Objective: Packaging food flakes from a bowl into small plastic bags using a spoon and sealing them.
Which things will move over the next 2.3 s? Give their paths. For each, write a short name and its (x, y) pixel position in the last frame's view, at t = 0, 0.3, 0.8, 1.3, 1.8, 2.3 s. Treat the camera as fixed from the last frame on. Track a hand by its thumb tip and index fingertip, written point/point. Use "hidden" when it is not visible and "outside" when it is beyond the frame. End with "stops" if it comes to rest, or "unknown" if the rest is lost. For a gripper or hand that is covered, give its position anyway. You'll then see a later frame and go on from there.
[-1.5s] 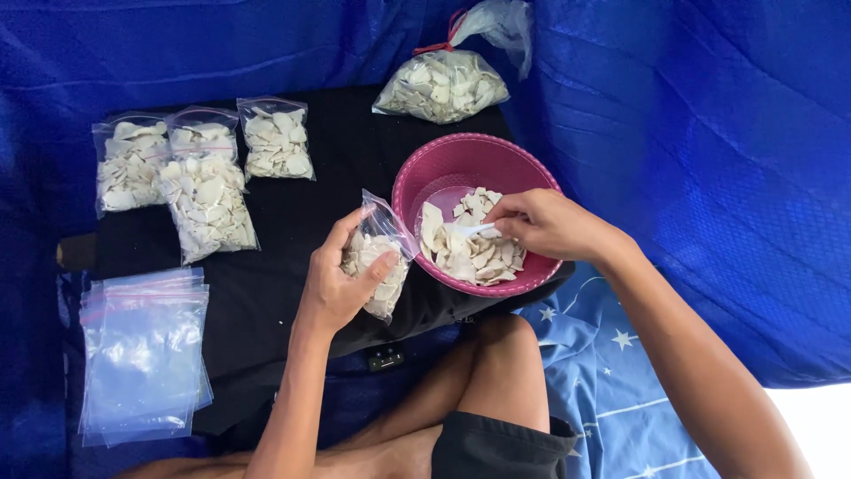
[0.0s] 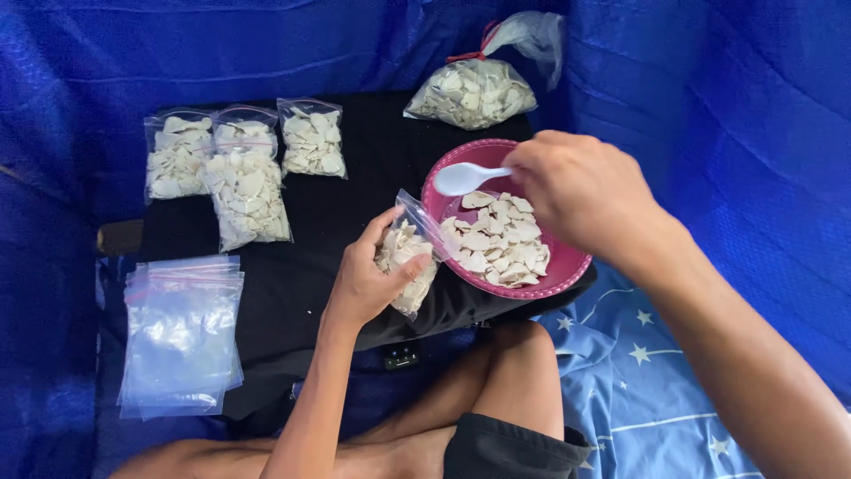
white plastic spoon: (487, 174) (550, 247) (521, 237) (552, 238) stops
small zip bag of flakes: (414, 255) (411, 256) (408, 253) (380, 242) (376, 247) (385, 247)
left hand: (431, 263)/(402, 210) (432, 262)/(405, 212) (429, 257)/(404, 211) (397, 238)/(362, 200) (337, 241)/(359, 217) (362, 246)/(373, 231)
right hand: (523, 174)/(523, 178) (582, 240)/(585, 240) (560, 233)/(547, 238) (432, 277)/(430, 225) (386, 279)/(393, 233) (410, 267)/(405, 237)

